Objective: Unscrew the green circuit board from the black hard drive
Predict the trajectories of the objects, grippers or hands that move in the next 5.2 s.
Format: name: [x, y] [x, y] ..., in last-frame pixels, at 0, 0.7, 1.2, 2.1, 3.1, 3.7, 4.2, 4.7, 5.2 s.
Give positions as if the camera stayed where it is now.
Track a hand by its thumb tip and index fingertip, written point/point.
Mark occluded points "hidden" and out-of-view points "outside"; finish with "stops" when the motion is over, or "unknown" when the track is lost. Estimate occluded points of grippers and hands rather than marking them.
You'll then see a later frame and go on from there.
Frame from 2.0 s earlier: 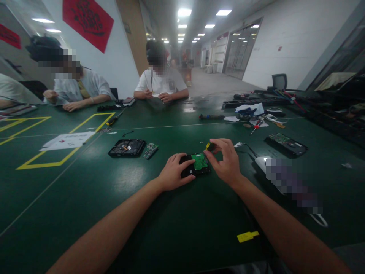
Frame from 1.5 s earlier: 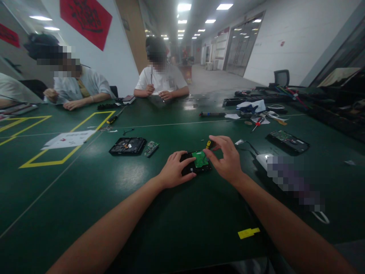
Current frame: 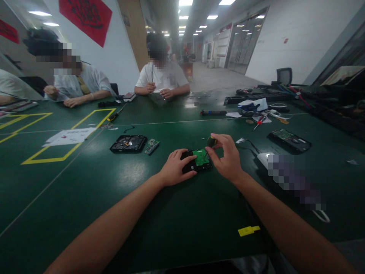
left hand: [194, 173]/[196, 157] [194, 173]/[197, 156] [194, 172]/[196, 155] [185, 155]/[188, 156] [192, 166]/[192, 161] [192, 170]/[197, 158] stops

